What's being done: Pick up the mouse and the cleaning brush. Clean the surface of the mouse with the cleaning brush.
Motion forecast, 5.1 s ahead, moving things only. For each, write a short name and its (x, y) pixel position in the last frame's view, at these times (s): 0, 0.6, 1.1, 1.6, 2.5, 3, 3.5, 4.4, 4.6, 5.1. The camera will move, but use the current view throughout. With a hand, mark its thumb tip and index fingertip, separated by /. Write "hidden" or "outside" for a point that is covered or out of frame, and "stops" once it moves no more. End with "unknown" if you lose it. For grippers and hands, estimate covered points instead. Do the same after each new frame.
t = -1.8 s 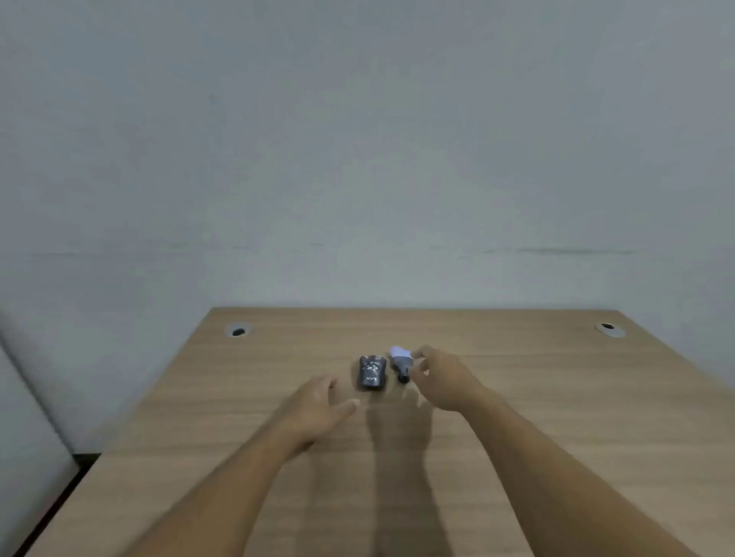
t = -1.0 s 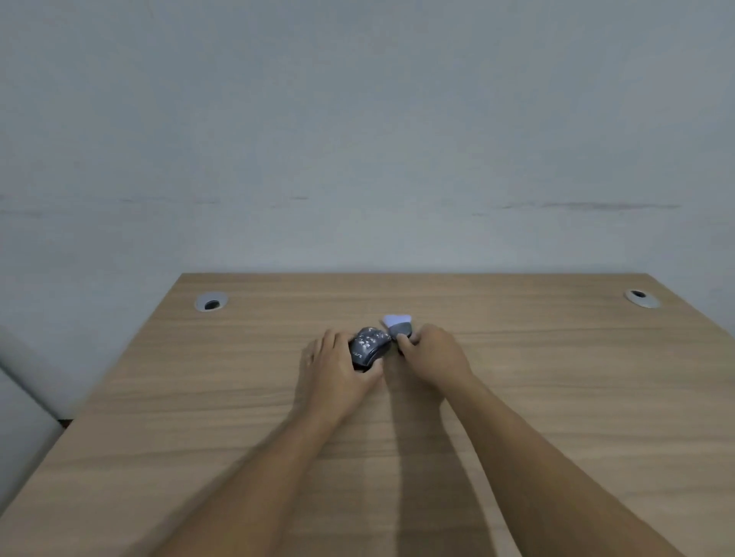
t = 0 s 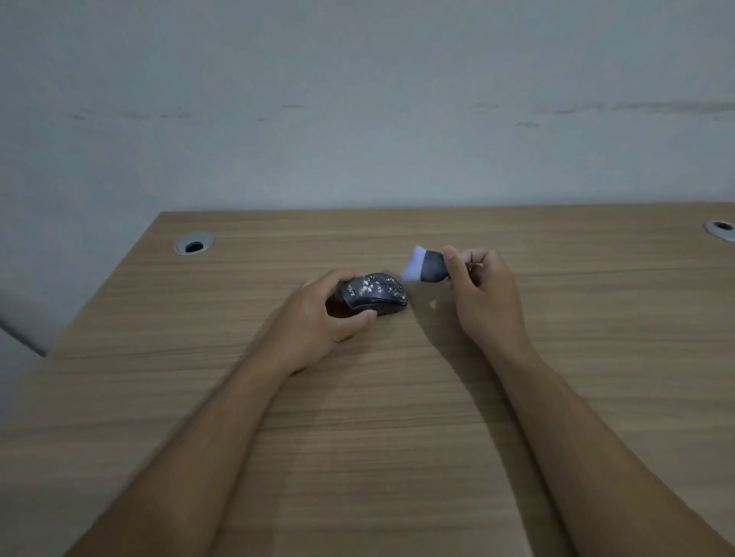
black cleaning brush with pale purple bristles: (435, 266) (437, 262) (438, 275) (429, 276) (411, 279) (411, 284) (406, 281) (397, 272) (416, 274) (418, 261)
left hand: (374, 316)/(363, 282) (380, 307)/(367, 283) (379, 312)/(365, 281) (371, 303)/(364, 273) (367, 300)/(359, 272) (367, 304)/(359, 274) (373, 313)/(363, 275) (380, 319)/(367, 273) (378, 318)/(367, 274) (372, 308)/(362, 269)
right hand: (451, 250)/(455, 265) (463, 242)/(444, 254) (447, 259)/(447, 277) (436, 263)/(437, 275) (425, 268)/(425, 272) (422, 269)/(422, 277) (418, 271)/(424, 274) (415, 260)/(416, 268) (426, 265)/(431, 273) (433, 258)/(431, 258)

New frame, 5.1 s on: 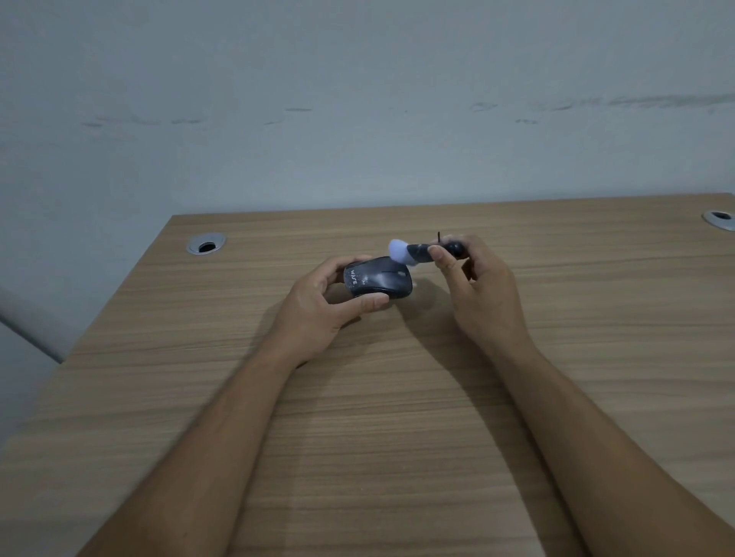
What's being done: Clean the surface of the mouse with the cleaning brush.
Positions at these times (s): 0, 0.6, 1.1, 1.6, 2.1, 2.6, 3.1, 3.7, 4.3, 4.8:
black computer mouse: (378, 278) (377, 277) (376, 277) (382, 287) (386, 286) (382, 272) (375, 270) (367, 266) (388, 280) (397, 279)
black cleaning brush with pale purple bristles: (425, 253) (419, 253) (421, 264) (404, 276) (404, 254) (397, 272) (388, 279) (385, 272) (390, 258) (424, 245)
left hand: (382, 298)/(371, 261) (382, 294)/(370, 258) (381, 294)/(368, 259) (386, 306)/(375, 274) (396, 305)/(379, 266) (388, 300)/(374, 253) (384, 294)/(369, 253) (383, 289)/(367, 252) (387, 296)/(379, 245) (399, 305)/(392, 251)
right hand: (439, 249)/(437, 250) (435, 253)/(433, 248) (434, 258)/(430, 259) (414, 259)/(422, 270) (416, 248)/(420, 250) (408, 256)/(414, 258) (396, 269)/(402, 270) (394, 264)/(400, 261) (399, 250)/(405, 246) (434, 241)/(437, 237)

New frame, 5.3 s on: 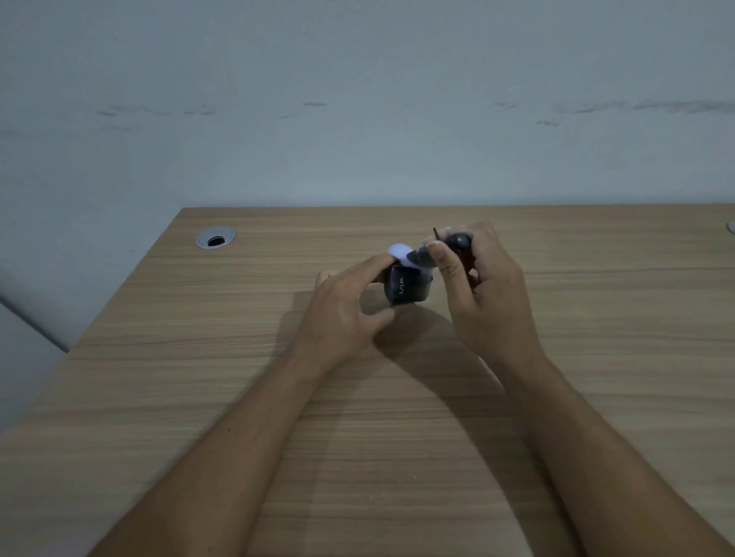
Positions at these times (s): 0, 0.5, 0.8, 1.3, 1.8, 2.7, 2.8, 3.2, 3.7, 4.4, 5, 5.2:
black computer mouse: (408, 283) (409, 284) (401, 274) (401, 277) (395, 273) (400, 277) (397, 276) (398, 272) (387, 258) (382, 255) (385, 264) (378, 263)
black cleaning brush with pale purple bristles: (427, 253) (440, 253) (437, 251) (424, 258) (410, 268) (431, 262) (419, 273) (439, 265) (430, 253) (445, 248) (411, 256) (404, 266)
left hand: (404, 304)/(398, 254) (409, 311)/(408, 253) (405, 300)/(394, 249) (396, 299)/(391, 252) (403, 293)/(387, 249) (403, 285)/(393, 254) (400, 288)/(391, 257) (398, 283)/(394, 265) (386, 260)/(382, 259) (382, 263)/(371, 258) (389, 289)/(377, 246) (376, 297)/(368, 241)
right hand: (439, 243)/(439, 239) (448, 247)/(447, 244) (446, 244)/(446, 246) (433, 250)/(434, 254) (423, 258)/(426, 257) (439, 254)/(441, 253) (428, 260)/(431, 263) (451, 251)/(455, 252) (441, 255)/(444, 251) (455, 244)/(460, 245) (423, 262)/(428, 251) (412, 271)/(422, 258)

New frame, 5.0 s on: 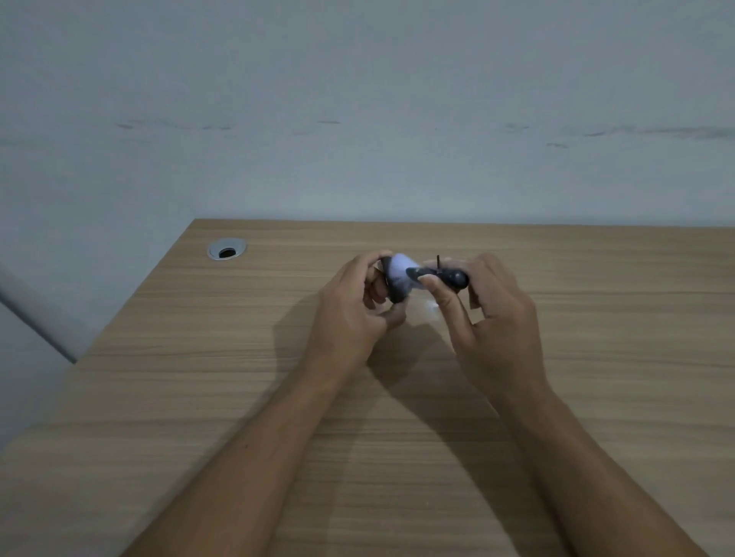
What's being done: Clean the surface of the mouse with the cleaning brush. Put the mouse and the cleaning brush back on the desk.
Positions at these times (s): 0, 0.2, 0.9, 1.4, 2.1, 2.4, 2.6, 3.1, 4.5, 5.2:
black computer mouse: (396, 280) (390, 279) (409, 293) (409, 297) (432, 308) (430, 300) (417, 302) (408, 282) (390, 284) (364, 301)
black cleaning brush with pale purple bristles: (425, 274) (418, 284) (429, 270) (436, 270) (440, 271) (472, 274) (454, 283) (473, 270) (464, 270) (405, 299)
left hand: (401, 306)/(389, 262) (386, 313)/(380, 257) (393, 326)/(392, 270) (391, 323)/(405, 267) (411, 326)/(431, 274) (408, 320)/(428, 264) (397, 319)/(412, 265) (404, 286)/(402, 281) (396, 299)/(376, 285) (395, 320)/(340, 302)
right hand: (437, 280)/(442, 270) (426, 289)/(435, 276) (439, 280)/(445, 265) (445, 273)/(451, 267) (454, 267)/(455, 265) (484, 255)/(484, 270) (469, 261)/(467, 277) (487, 258)/(486, 270) (481, 275)/(476, 271) (393, 318)/(395, 294)

